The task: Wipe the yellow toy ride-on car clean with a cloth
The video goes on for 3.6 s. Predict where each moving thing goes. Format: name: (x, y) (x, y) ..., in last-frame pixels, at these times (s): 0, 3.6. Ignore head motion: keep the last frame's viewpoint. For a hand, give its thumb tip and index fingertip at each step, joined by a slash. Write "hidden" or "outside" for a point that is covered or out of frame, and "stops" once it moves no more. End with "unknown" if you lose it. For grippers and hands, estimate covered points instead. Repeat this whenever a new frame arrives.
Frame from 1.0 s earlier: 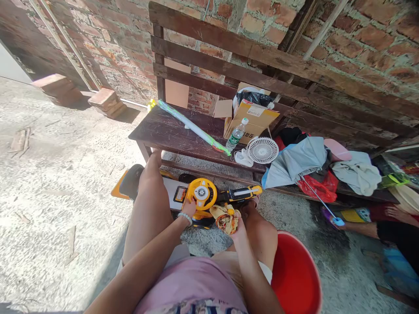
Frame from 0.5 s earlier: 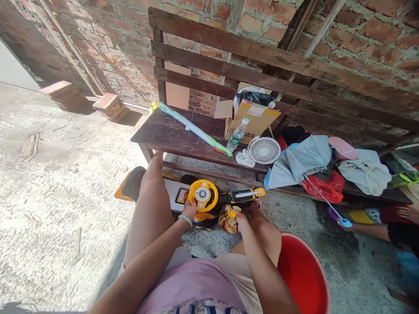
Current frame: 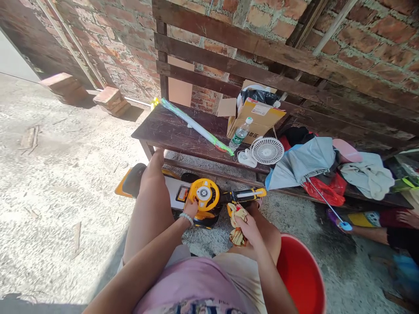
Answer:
right hand: (235, 217)/(235, 209) (237, 202)/(238, 204)

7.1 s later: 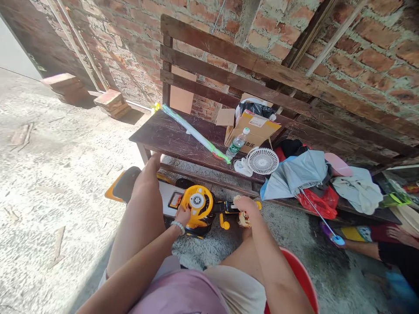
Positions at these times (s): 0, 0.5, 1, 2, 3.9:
yellow patterned cloth: (244, 216) (239, 218) (234, 210) (253, 195) (232, 200)
right hand: (234, 201)/(237, 203) (231, 204)/(231, 203) (231, 205)/(230, 200) (252, 188)/(258, 178) (233, 200)/(234, 198)

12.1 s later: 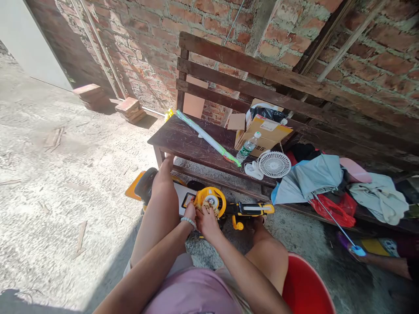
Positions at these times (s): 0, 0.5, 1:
yellow patterned cloth: (208, 210) (219, 232) (240, 207)
right hand: (196, 221)/(189, 217) (220, 234)/(216, 231) (242, 203)/(244, 202)

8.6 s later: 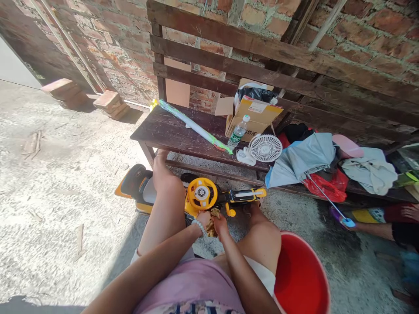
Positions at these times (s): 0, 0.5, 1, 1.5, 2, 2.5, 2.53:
yellow patterned cloth: (213, 222) (218, 214) (219, 216) (244, 195) (256, 198) (243, 201) (244, 201)
right hand: (212, 215)/(211, 213) (219, 211)/(218, 203) (212, 225)/(224, 202) (244, 193)/(246, 182) (255, 191)/(256, 190) (241, 194)/(238, 186) (243, 194)/(241, 186)

